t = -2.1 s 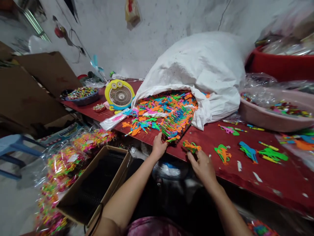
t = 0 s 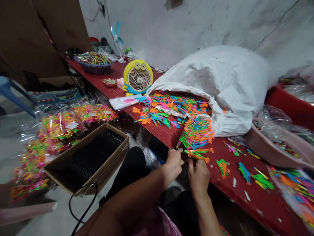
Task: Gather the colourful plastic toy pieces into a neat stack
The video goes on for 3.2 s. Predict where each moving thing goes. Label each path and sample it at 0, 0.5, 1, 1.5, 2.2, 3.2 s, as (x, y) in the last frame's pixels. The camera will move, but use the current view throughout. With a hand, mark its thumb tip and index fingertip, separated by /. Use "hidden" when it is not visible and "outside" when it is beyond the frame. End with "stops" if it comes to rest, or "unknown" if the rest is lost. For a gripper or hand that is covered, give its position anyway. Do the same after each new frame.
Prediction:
rack of stacked colourful toy pieces: (197, 132) (201, 135) (211, 130) (212, 130) (200, 130) (200, 131)
small bunch of orange and green toy pieces: (198, 154) (201, 158) (205, 162) (206, 157) (207, 152) hidden
left hand: (184, 149)/(183, 148) (188, 159)/(188, 162) (224, 161)/(225, 158) (216, 156)/(216, 158) (215, 157)/(214, 159) (205, 151)/(209, 151)
right hand: (191, 158)/(191, 162) (198, 162)/(197, 160) (200, 162)/(199, 157) (201, 161)/(197, 157) (197, 156)/(194, 156) (193, 154)/(192, 152)

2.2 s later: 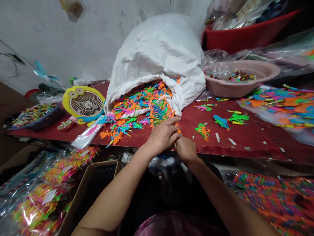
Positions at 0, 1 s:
left hand: (180, 134)/(181, 136) (169, 136)/(172, 132)

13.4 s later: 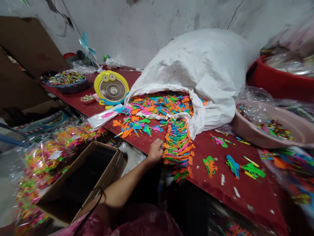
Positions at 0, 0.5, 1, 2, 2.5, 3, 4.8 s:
rack of stacked colourful toy pieces: (178, 146) (174, 152) (174, 152) (174, 152) (178, 147) (181, 148) (186, 135)
clear plastic bag: hidden (203, 109) (161, 83) (158, 101) hidden hidden (164, 225)
left hand: (165, 147)/(165, 148) (191, 125)/(183, 101) unknown

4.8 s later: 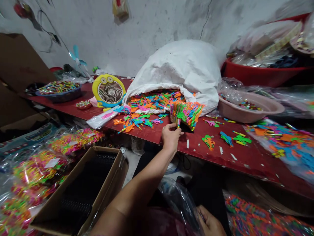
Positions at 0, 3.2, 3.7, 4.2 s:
rack of stacked colourful toy pieces: (186, 113) (158, 121) (155, 122) (155, 122)
clear plastic bag: (181, 203) hidden (173, 199) (172, 197)
left hand: (181, 128)/(177, 125) (145, 126)/(143, 126) (143, 128)/(142, 126) (145, 127)/(145, 125)

